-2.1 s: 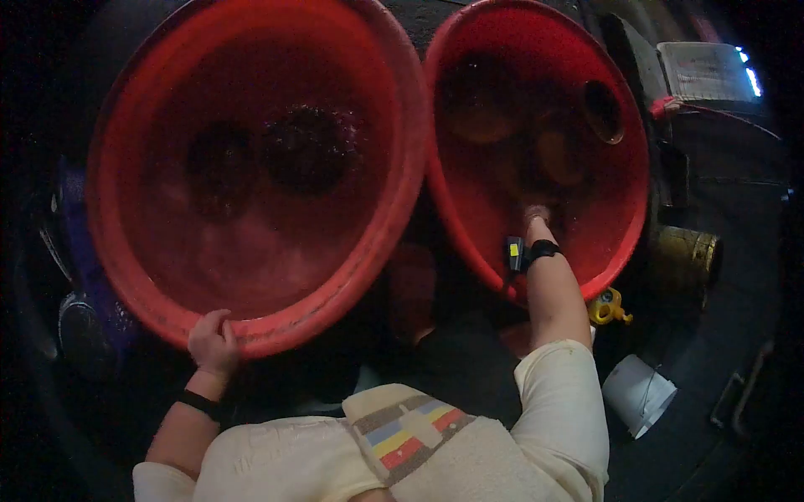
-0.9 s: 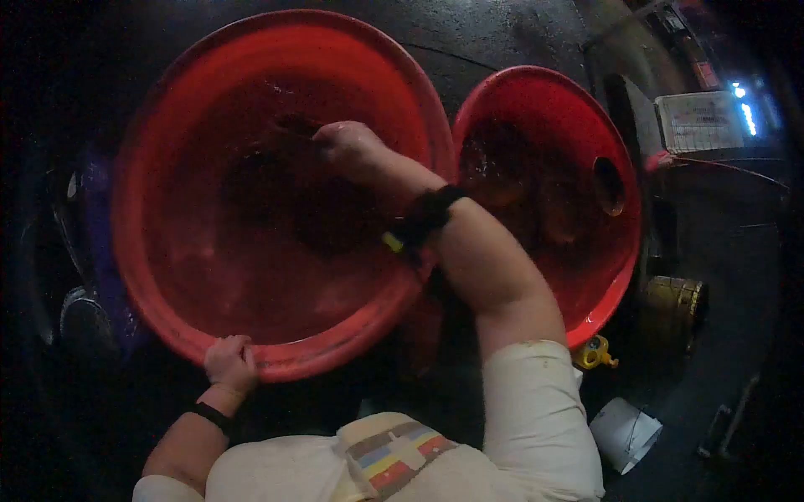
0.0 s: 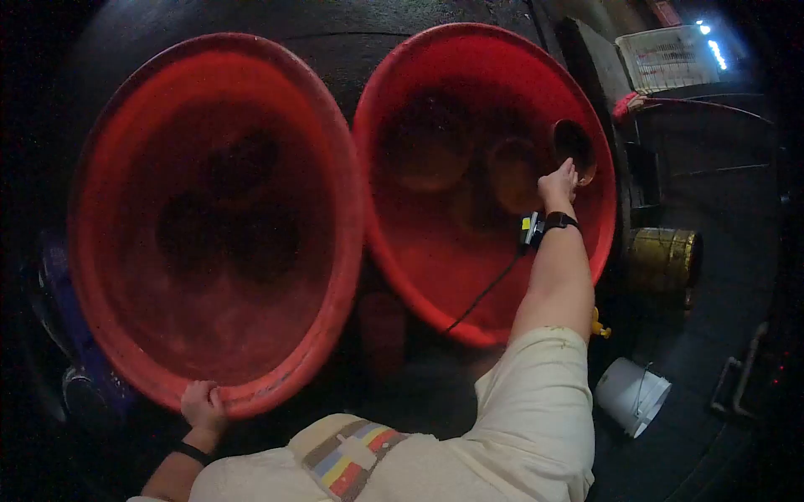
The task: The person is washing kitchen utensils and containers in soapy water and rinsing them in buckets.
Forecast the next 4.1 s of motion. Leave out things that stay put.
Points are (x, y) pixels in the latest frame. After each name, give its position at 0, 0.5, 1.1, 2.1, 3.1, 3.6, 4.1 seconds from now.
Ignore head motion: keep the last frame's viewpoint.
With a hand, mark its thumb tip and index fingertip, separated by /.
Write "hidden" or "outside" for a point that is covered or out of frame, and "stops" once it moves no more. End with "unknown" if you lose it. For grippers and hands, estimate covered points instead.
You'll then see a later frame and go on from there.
brown clay bowl: (573, 152) (567, 159) (412, 145) (152, 182) stops
brown clay bowl: (515, 173) (515, 173) hidden hidden (499, 184) (468, 193) (219, 309)
right hand: (547, 178)/(571, 159) (539, 177)/(548, 168) (497, 179)/(489, 139) (432, 150)/(444, 125) (490, 203)/(492, 198) (519, 178)/(499, 172) (206, 341)/(224, 320)

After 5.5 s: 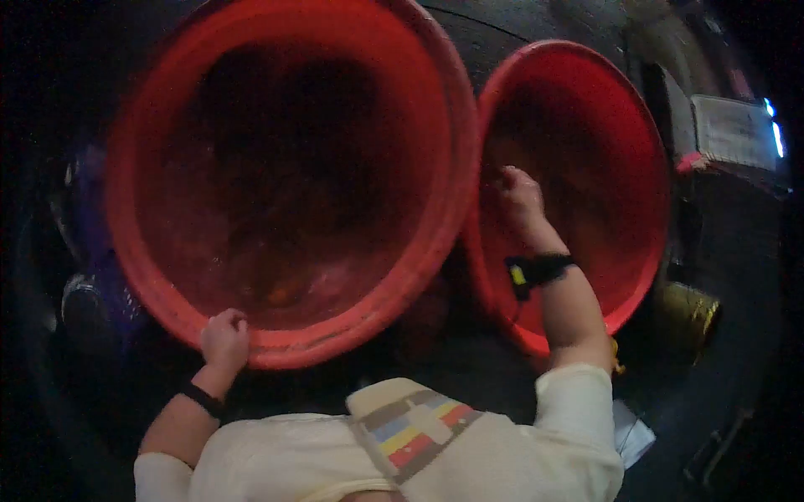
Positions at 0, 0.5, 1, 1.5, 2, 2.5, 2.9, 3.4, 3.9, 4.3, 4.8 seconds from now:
brown clay bowl: (515, 163) (537, 126) (323, 208) (342, 208) stops
brown clay bowl: hidden hidden hidden (548, 210) (545, 206) (547, 203) (563, 171) (330, 145) (286, 109) hidden hidden
right hand: (500, 178)/(502, 176) (606, 162)/(592, 168) (343, 231)/(357, 219) (559, 215)/(567, 213) (523, 248)/(530, 244) (566, 205)/(556, 202) (613, 174)/(605, 173) (358, 193)/(358, 141) (324, 106)/(317, 91) (433, 75)/(444, 56) (594, 247)/(607, 231)

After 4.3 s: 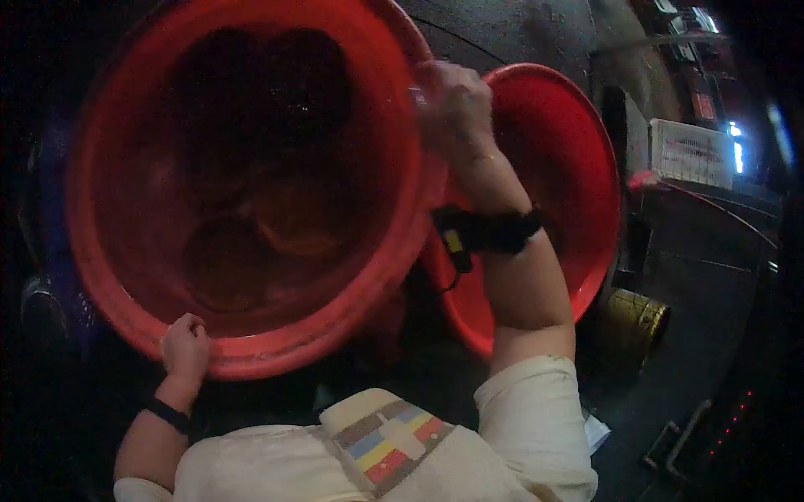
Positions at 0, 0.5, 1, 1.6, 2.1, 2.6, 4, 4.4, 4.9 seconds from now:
left hand: (198, 328)/(197, 326) (200, 326)/(199, 324) (196, 329)/(194, 326) (204, 312)/(205, 298) (495, 443)/(519, 396) (428, 480)/(423, 441) (328, 416)/(325, 408) (330, 404)/(332, 410) (327, 334)/(333, 327)
right hand: (420, 90)/(432, 73) (544, 257)/(557, 242) (539, 262)/(539, 262) (524, 238)/(532, 229) (394, 310)/(391, 273) (284, 387)/(272, 359) outside/(292, 500) (166, 386)/(143, 360) outside/(87, 448)

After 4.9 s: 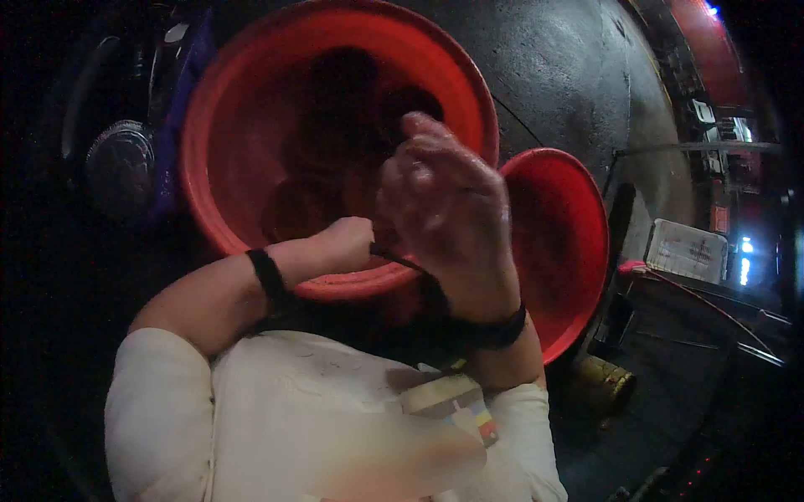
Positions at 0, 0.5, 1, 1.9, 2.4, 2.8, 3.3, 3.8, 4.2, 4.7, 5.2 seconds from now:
brown clay bowl: (541, 296) (541, 296) (541, 296) (541, 296) (541, 296) (532, 286) (521, 288) (560, 225) (436, 120) (371, 109) hidden
black wrist camera with strap: hidden hidden (431, 254) (502, 273) (219, 301) (259, 282) (298, 289) (302, 292) stops
left hand: (384, 248)/(386, 248) (450, 278)/(449, 251) (410, 269)/(408, 232) (482, 253)/(495, 233) (228, 297)/(218, 272) (269, 289)/(262, 272) (293, 287)/(292, 274) (297, 295)/(306, 278) (293, 300)/(298, 284) (289, 293)/(297, 276) (297, 296)/(302, 281)
right hand: (429, 136)/(409, 117) (434, 122)/(433, 111) (373, 180)/(381, 172) (597, 355)/(580, 313) (532, 318)/(538, 319) (508, 289)/(518, 290) (510, 272)/(514, 278) (590, 246)/(575, 238) (431, 139)/(453, 140) (346, 139)/(359, 133) (440, 111)/(448, 97)

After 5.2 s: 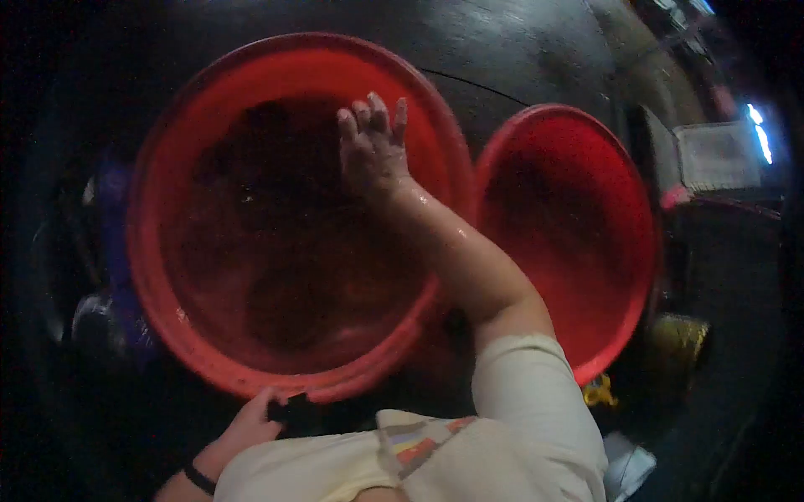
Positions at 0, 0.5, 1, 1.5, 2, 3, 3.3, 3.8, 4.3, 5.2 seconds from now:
brown clay bowl: hidden (578, 222) (560, 227) (573, 224) (314, 172) (267, 201) stops
brown clay bowl: (518, 188) (518, 188) (518, 188) (518, 188) (518, 188) (518, 188) (519, 195) (521, 192) (401, 133) (285, 111)
black wrist camera with strap: (294, 413) (294, 413) (303, 404) (310, 406) (309, 416) (293, 402) (303, 401) (300, 404) stops
left hand: (284, 420)/(284, 403) (281, 429)/(280, 404) (296, 420)/(292, 396) (304, 421)/(307, 400) (306, 437)/(313, 411) (289, 424)/(289, 400) (295, 427)/(299, 401) (297, 426)/(297, 403) (287, 427)/(294, 399) (287, 428)/(292, 400)
right hand: (351, 139)/(349, 115) (544, 206)/(564, 196) (528, 234)/(536, 232) (611, 233)/(593, 229) (337, 184)/(367, 188) (536, 198)/(550, 196) (495, 210)/(513, 199) (558, 187)/(546, 185) (452, 119)/(448, 136) (329, 133)/(335, 122)

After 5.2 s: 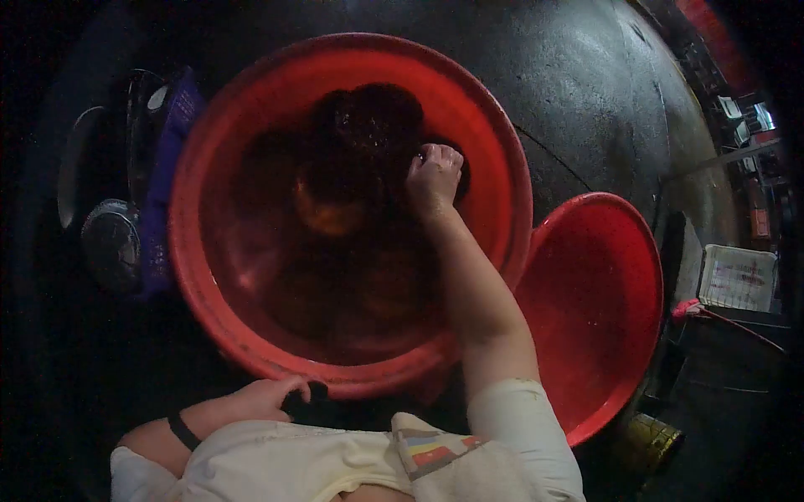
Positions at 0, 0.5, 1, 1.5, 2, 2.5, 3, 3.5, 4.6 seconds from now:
black wrist camera with strap: (308, 400) (310, 391) (307, 403) outside outside hidden outside hidden (140, 467)
left hand: (291, 423)/(304, 398) (290, 412)/(305, 388) (298, 419)/(305, 401) outside outside unknown
right hand: (417, 160)/(425, 151) (406, 189)/(411, 175) (608, 317)/(600, 291) unknown

